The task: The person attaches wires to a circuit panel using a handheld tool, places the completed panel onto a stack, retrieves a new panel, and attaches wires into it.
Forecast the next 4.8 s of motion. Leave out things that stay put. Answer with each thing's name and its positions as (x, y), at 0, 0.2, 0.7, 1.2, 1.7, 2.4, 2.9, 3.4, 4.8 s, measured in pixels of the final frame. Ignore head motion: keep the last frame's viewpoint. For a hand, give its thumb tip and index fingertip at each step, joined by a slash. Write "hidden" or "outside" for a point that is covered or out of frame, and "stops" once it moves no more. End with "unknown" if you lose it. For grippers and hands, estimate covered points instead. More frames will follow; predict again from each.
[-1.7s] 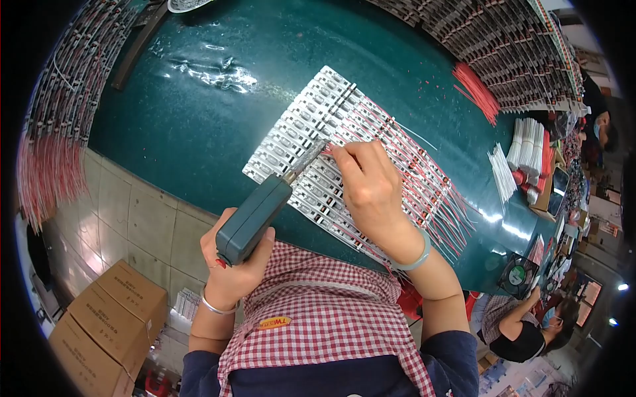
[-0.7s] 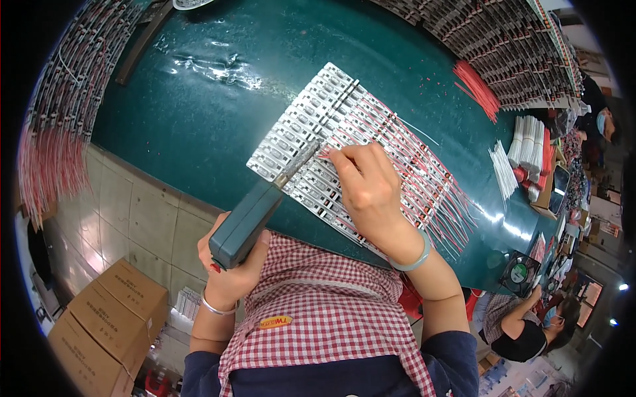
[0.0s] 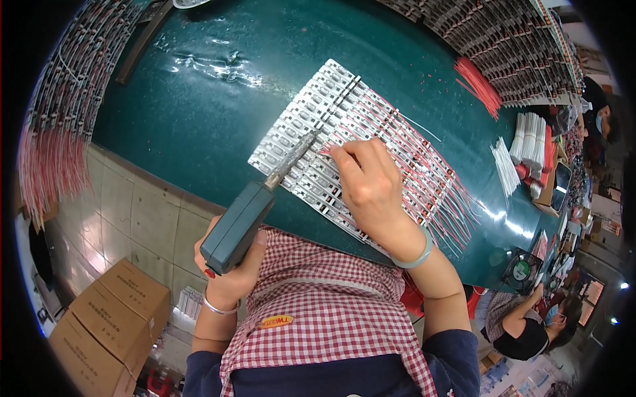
dark green soldering gun: (244, 218) (245, 219) (249, 222) (247, 224) (243, 228) (249, 227) (238, 234) (242, 235) (240, 245)
small bunch of red wires: (327, 151) (327, 151) (322, 159) (323, 159) (321, 165) (318, 165) (320, 168) (317, 171) (314, 177)
left hand: (260, 236)/(252, 221) (261, 238)/(252, 222) (261, 239)/(255, 225) (260, 241)/(253, 227) (258, 244)/(247, 229) (260, 244)/(254, 232) (256, 250)/(245, 234) (255, 252)/(247, 238) (255, 259)/(246, 247)
right hand: (346, 162)/(338, 150) (346, 161)/(338, 151) (341, 168)/(333, 157) (343, 170)/(334, 158) (340, 174)/(332, 165) (337, 175)/(329, 165) (335, 176)/(330, 168) (329, 181)/(325, 174) (323, 184)/(322, 179)

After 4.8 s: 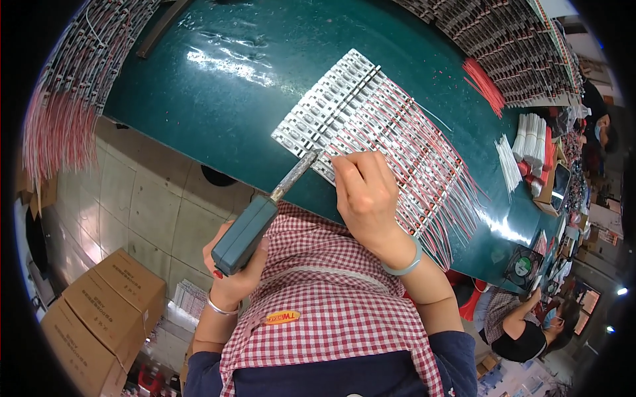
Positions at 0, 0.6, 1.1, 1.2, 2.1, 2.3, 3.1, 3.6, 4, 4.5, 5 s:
dark green soldering gun: (249, 226) (239, 233) (223, 209) (223, 209) (228, 223) (235, 227) (253, 228) (230, 230) (219, 205) (230, 186) (139, 257)
white circuit panel with red and white wires: (366, 142) (366, 142) (366, 142) (366, 142) (366, 142) (366, 142) (366, 142) (366, 142) (370, 135) (347, 149) outside
single red wire: hidden hidden hidden (471, 87) (379, 147) (337, 168) (327, 166) hidden hidden hidden hidden
left hand: (264, 242)/(256, 229) (257, 247)/(249, 234) (243, 229)/(230, 206) (243, 228)/(230, 205) (251, 241)/(239, 223) (257, 245)/(246, 229) (265, 245)/(258, 236) (254, 247)/(244, 231) (243, 225)/(243, 208) (251, 205)/(255, 191) (158, 259)/(151, 245)
right hand: (338, 168)/(338, 161) (341, 171)/(338, 160) (463, 89)/(463, 85) (467, 89)/(469, 86) (383, 136)/(389, 134) (334, 167)/(340, 165) (329, 166)/(335, 165) (337, 159)/(345, 156) (429, 115)/(435, 120) (409, 154)/(406, 149) outside

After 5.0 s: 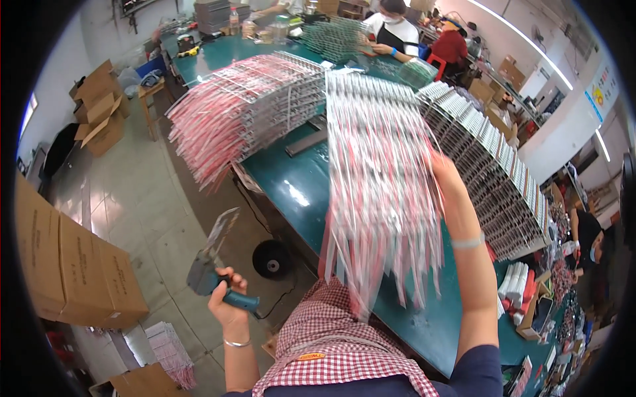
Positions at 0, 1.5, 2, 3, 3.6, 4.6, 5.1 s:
dark green soldering gun: (206, 273) (259, 237) (267, 235) (337, 249) (328, 226) (316, 215) (294, 206)
white circuit panel with red and white wires: (378, 159) (252, 87) stops
white circuit panel: hidden (457, 120) (412, 265) (393, 269) (388, 254) stops
left hand: (223, 285)/(222, 273) (271, 256)/(271, 243) (278, 252)/(280, 240) (339, 263)/(346, 260) (328, 234)/(335, 234) (320, 237)/(324, 223) (301, 235)/(303, 212)
right hand: (417, 156)/(407, 148) (468, 144)/(465, 133) (411, 297)/(414, 277) (389, 324)/(413, 301) (381, 309)/(408, 285) (490, 294)/(491, 293) (492, 291)/(493, 283)

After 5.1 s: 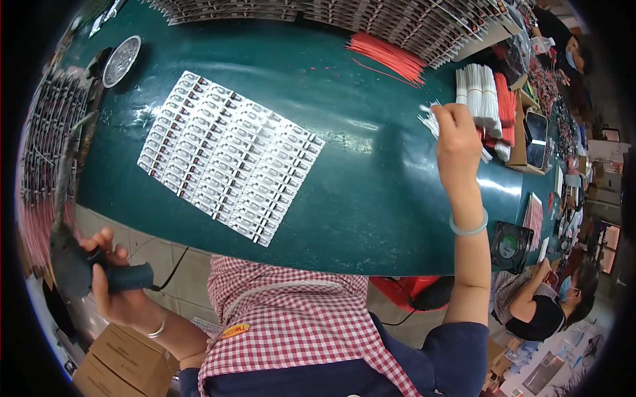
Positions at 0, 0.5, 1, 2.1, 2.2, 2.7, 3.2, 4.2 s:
dark green soldering gun: (72, 258) (113, 243) (237, 216) (262, 221) (266, 223) (219, 219) (249, 237) (258, 240)
small bunch of white wires: (442, 115) (398, 132) (357, 163) (357, 167) (359, 168) (360, 168) (353, 173) (352, 175)
left hand: (95, 268)/(87, 239) (144, 272)/(134, 234) (254, 241)/(241, 215) (271, 234)/(264, 227) (272, 235)/(266, 228) (253, 250)/(236, 219) (265, 255)/(258, 238) (267, 254)/(264, 242)
right hand: (438, 125)/(434, 112) (381, 149)/(381, 142) (341, 166)/(337, 151) (338, 169)/(334, 157) (339, 169)/(335, 157) (340, 167)/(335, 155) (334, 172)/(330, 162) (334, 177)/(330, 163)

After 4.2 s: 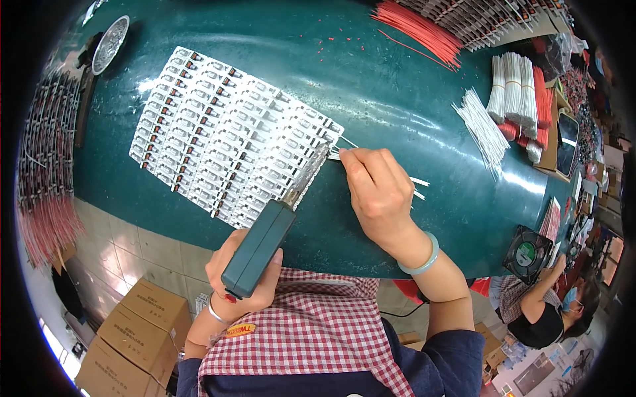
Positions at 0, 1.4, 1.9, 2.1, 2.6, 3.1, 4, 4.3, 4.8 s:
dark green soldering gun: (263, 239) (244, 253) (250, 253) (255, 252) (268, 252) (247, 260) (262, 259) (249, 268) (254, 266)
small bunch of white wires: (375, 168) (369, 175) (363, 186) (364, 185) (364, 185) (365, 183) (361, 190) (359, 193) (354, 200)
left hand: (273, 255)/(269, 243) (262, 262)/(256, 248) (262, 265)/(256, 254) (265, 263)/(260, 252) (268, 266)/(261, 254) (260, 271)/(254, 258) stops
right hand: (353, 169)/(349, 153) (348, 172)/(343, 160) (341, 188)/(337, 172) (344, 182)/(338, 170) (344, 184)/(337, 169) (347, 180)/(341, 168) (337, 196)/(333, 176) (340, 195)/(334, 176) (334, 195)/(326, 185)

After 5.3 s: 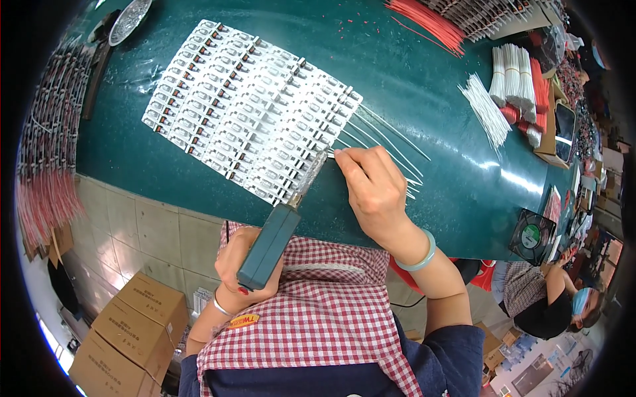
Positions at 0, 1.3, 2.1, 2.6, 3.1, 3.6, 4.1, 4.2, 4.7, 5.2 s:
dark green soldering gun: (273, 238) (266, 245) (263, 252) (256, 255) (255, 259) (262, 255) (249, 263) (248, 263) (255, 262) (248, 267)
small bunch of white wires: (370, 169) (365, 176) (361, 182) (361, 183) (356, 194) (355, 193) (355, 193) (357, 194) (348, 203) (347, 204)
left hand: (278, 248)/(269, 234) (270, 255)/(266, 245) (269, 260)/(265, 250) (268, 261)/(262, 253) (265, 265)/(257, 253) (268, 264)/(262, 256) (262, 268)/(254, 257) stops
right hand: (349, 166)/(343, 153) (344, 173)/(337, 161) (341, 179)/(334, 170) (338, 179)/(331, 169) (334, 188)/(327, 178) (334, 189)/(325, 178) (333, 187)/(325, 178) (333, 188)/(327, 182) (326, 197)/(319, 189) (326, 196)/(319, 187)

